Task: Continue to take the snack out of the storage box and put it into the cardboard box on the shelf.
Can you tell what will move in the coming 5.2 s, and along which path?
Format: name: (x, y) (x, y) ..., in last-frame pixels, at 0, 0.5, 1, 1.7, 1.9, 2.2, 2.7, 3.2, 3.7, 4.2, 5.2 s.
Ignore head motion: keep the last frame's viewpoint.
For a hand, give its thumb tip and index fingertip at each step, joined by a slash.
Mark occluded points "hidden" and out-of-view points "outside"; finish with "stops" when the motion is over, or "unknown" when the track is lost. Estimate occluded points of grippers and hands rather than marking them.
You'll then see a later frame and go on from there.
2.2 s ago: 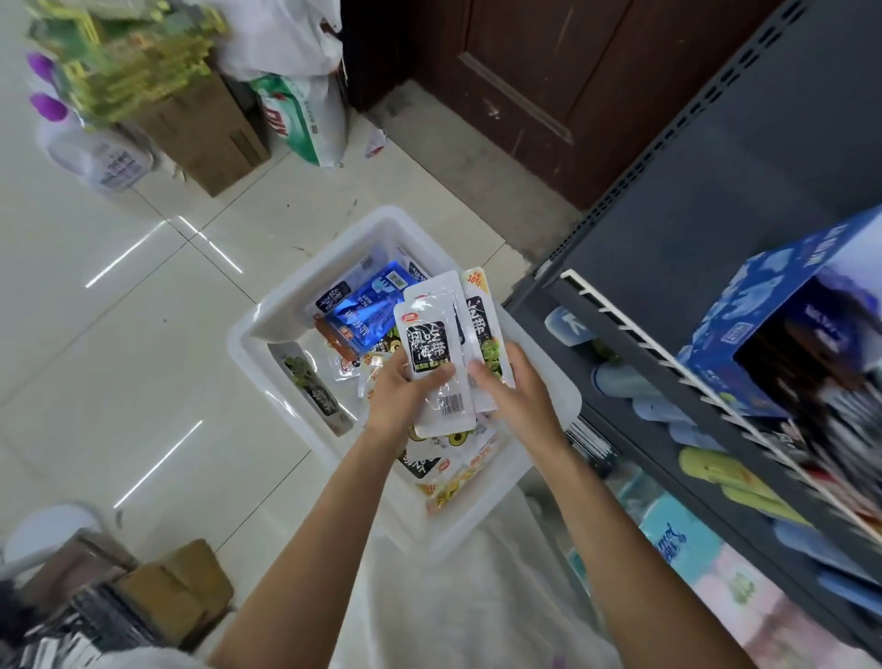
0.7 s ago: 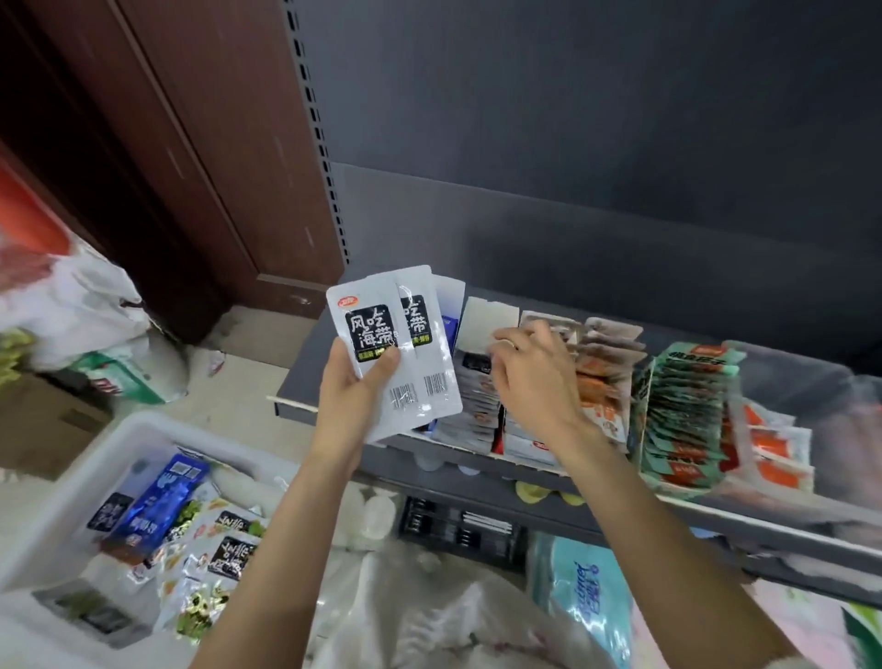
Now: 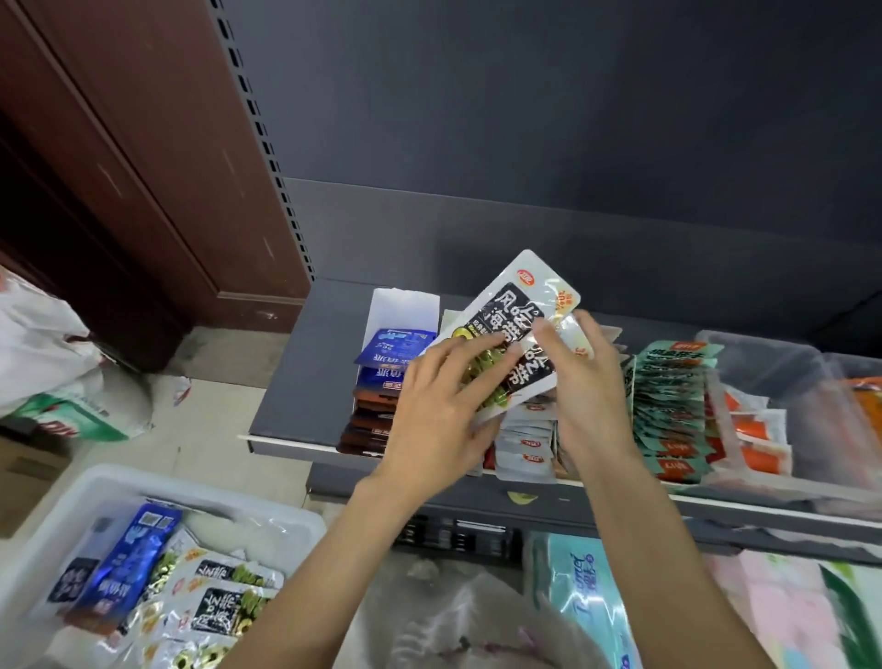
white seaweed snack packet: (514, 332) (590, 336) (612, 322) hidden hidden hidden hidden hidden hidden hidden hidden
white seaweed snack packet: (441, 341) (467, 320) (471, 343) hidden hidden hidden hidden hidden hidden hidden hidden
white seaweed snack packet: hidden hidden hidden hidden hidden hidden (212, 613) (227, 601) (207, 554) (222, 533) (565, 302)
white seaweed snack packet: hidden hidden hidden hidden hidden hidden hidden (207, 561) (163, 540) (185, 502) (407, 436)
white seaweed snack packet: hidden hidden hidden hidden hidden hidden hidden outside (107, 607) (119, 573) (347, 435)
left hand: (501, 408)/(516, 350) (448, 294)/(447, 284) (459, 323)/(461, 315) (441, 389)/(438, 388) (435, 394)/(442, 380) (321, 467)/(333, 476) (159, 657)/(129, 632) (177, 667)/(140, 641) (64, 603)/(80, 600) (94, 516)/(122, 513) (390, 411)/(366, 388)
right hand: (533, 319)/(529, 311) (618, 292)/(607, 277) (669, 295)/(661, 278) (461, 347)/(444, 329) (480, 370)/(469, 330) (402, 447)/(381, 435) (220, 597)/(221, 569) (220, 607)/(239, 540) (194, 555)/(205, 537) (213, 520)/(218, 501) (568, 318)/(599, 283)

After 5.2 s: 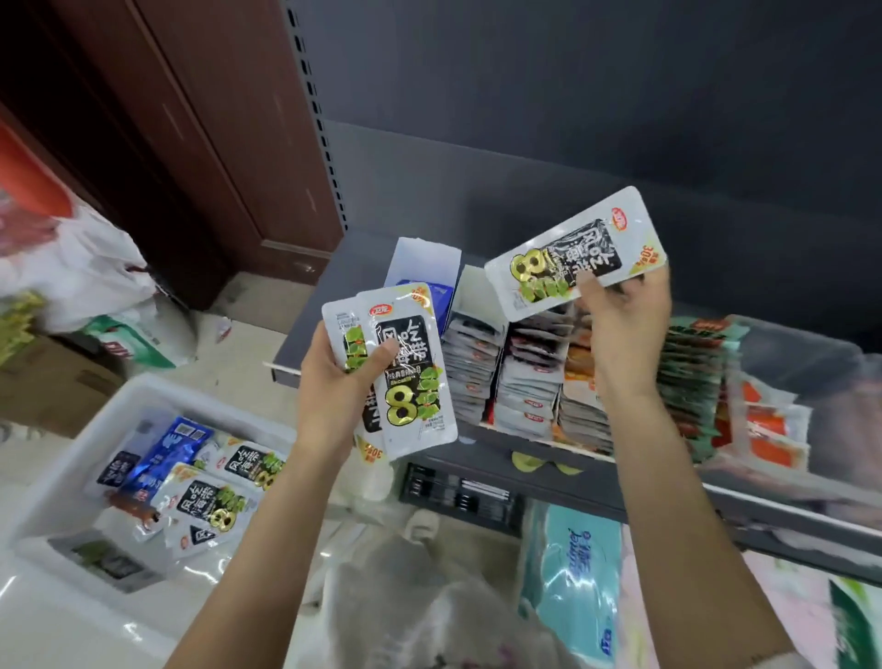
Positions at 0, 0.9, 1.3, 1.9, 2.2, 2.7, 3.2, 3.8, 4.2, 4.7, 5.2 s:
white seaweed snack packet: (407, 368) (493, 261) (505, 265) hidden hidden hidden hidden hidden hidden hidden hidden
white seaweed snack packet: (351, 359) (419, 278) (411, 281) (479, 266) (483, 239) (488, 276) (486, 275) hidden hidden hidden hidden
white seaweed snack packet: hidden hidden hidden hidden hidden hidden hidden (220, 460) (230, 459) (229, 471) (208, 472)
white seaweed snack packet: hidden hidden hidden hidden hidden hidden hidden (193, 496) (196, 496) (199, 494) (141, 507)
white seaweed snack packet: hidden hidden hidden hidden hidden hidden hidden hidden hidden (170, 490) (184, 464)
left hand: (393, 342)/(374, 320) (431, 260)/(428, 232) (417, 275)/(415, 252) (472, 246)/(496, 240) (466, 209)/(482, 200) (484, 279)/(485, 263) (450, 272)/(457, 256) (168, 555)/(161, 534) (204, 500)/(156, 509) (205, 503)/(167, 496) (143, 506)/(120, 494)
right hand: (578, 274)/(614, 240) (510, 243)/(533, 212) (531, 261)/(536, 242) (513, 269)/(531, 228) (514, 257)/(515, 254) (509, 291)/(512, 283) (505, 303)/(496, 285) (260, 506)/(247, 501) (232, 502)/(243, 462) (231, 510)/(247, 457) (222, 471)/(222, 461)

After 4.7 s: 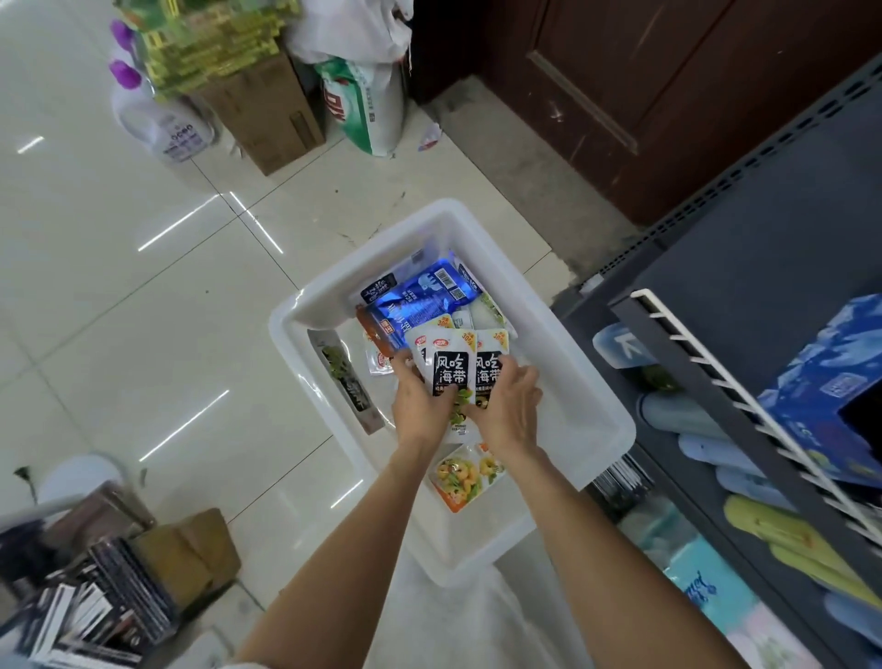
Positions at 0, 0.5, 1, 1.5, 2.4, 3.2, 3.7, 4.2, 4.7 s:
white seaweed snack packet: (489, 370) (527, 400) (842, 515) outside outside hidden hidden hidden hidden
white seaweed snack packet: (451, 374) (423, 377) (793, 470) outside outside outside outside hidden hidden
white seaweed snack packet: (420, 349) (509, 376) (723, 440) outside outside outside outside outside outside
left hand: (450, 385)/(415, 353) (422, 375)/(398, 342) (770, 528)/(767, 426) outside outside outside outside outside outside
right hand: (466, 404)/(502, 358) (529, 398)/(528, 383) (802, 507)/(855, 478) outside outside outside outside outside outside

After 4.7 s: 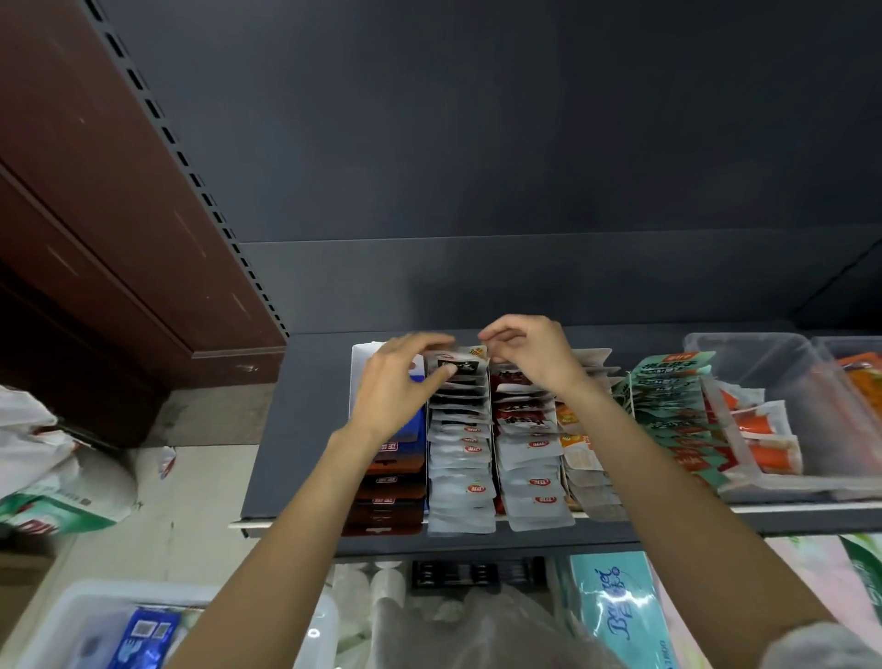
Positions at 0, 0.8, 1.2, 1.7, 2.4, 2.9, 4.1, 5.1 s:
orange and white snack packet: hidden hidden outside outside outside outside (620, 385) (574, 398)
white seaweed snack packet: hidden outside outside outside outside outside (519, 460) (538, 440)
left hand: (450, 363)/(453, 342) (282, 620)/(279, 606) outside outside outside outside (509, 453)/(494, 428) (532, 434)/(511, 391)
right hand: (489, 347)/(479, 340) (377, 533)/(361, 523) outside outside/(254, 663) (224, 658)/(233, 636) outside/(247, 638) (651, 370)/(648, 351) (611, 415)/(581, 409)

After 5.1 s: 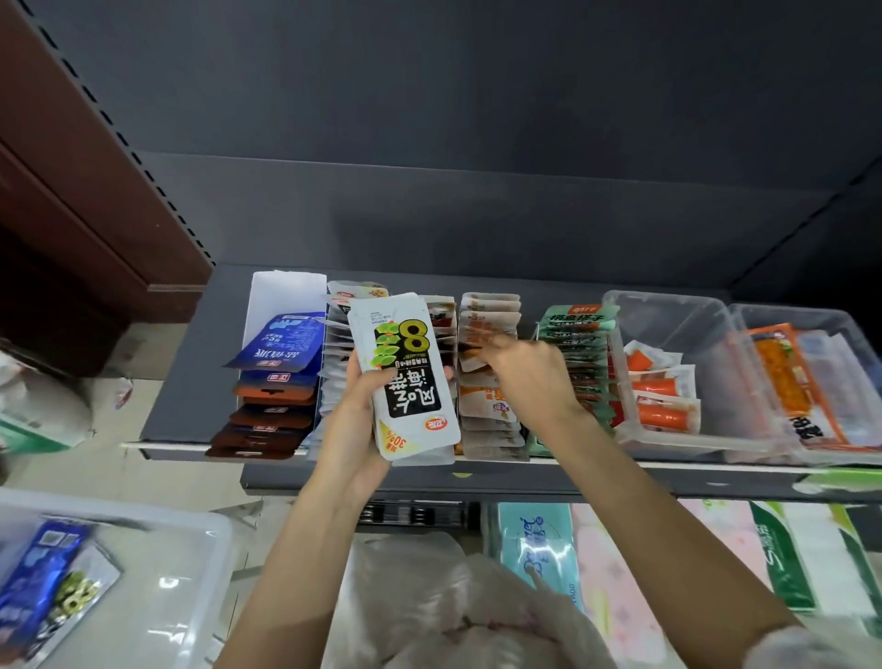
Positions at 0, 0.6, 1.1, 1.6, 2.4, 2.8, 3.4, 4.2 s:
white seaweed snack packet: (405, 375) (501, 349) (428, 283) (356, 303) hidden hidden hidden hidden
white seaweed snack packet: hidden (415, 379) (279, 411) (255, 358) (405, 272) (443, 258) (467, 254) (403, 247)
white seaweed snack packet: hidden hidden (215, 416) (192, 341) (245, 320) (293, 219) (309, 230) (358, 298)
left hand: (402, 369)/(394, 327) (418, 377)/(394, 334) (274, 421)/(245, 384) (246, 365)/(217, 321) (264, 348)/(228, 302) (270, 220)/(266, 184) (305, 213)/(318, 204) (346, 297)/(351, 284)
right hand: (509, 363)/(483, 355) (510, 393)/(522, 384) (471, 277)/(465, 254) (365, 294)/(323, 277) (403, 323)/(408, 313) (471, 256)/(469, 250) (506, 255)/(499, 245) (443, 251)/(438, 223)

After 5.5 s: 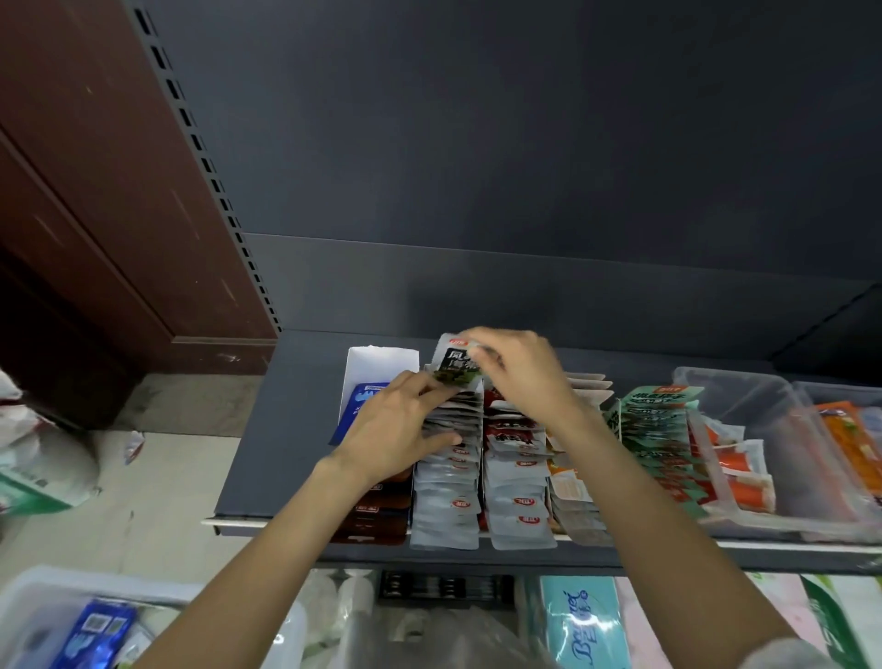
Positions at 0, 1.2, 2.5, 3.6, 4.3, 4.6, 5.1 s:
blue snack packet: (92, 636) (92, 636) outside (208, 659) (364, 466) (360, 427) (370, 418)
white seaweed snack packet: hidden outside outside outside (558, 334) (480, 339) (449, 368)
white seaweed snack packet: hidden hidden hidden hidden (400, 416) (394, 380) (401, 373)
left hand: (459, 433)/(457, 379) outside outside outside/(233, 615) (403, 466)/(348, 428) (387, 420)/(340, 388) (387, 414)/(350, 384)
right hand: (472, 342)/(456, 331) outside (183, 654)/(185, 651) (312, 664)/(334, 586) (581, 337)/(602, 317) (496, 333)/(494, 316) (487, 354)/(468, 350)

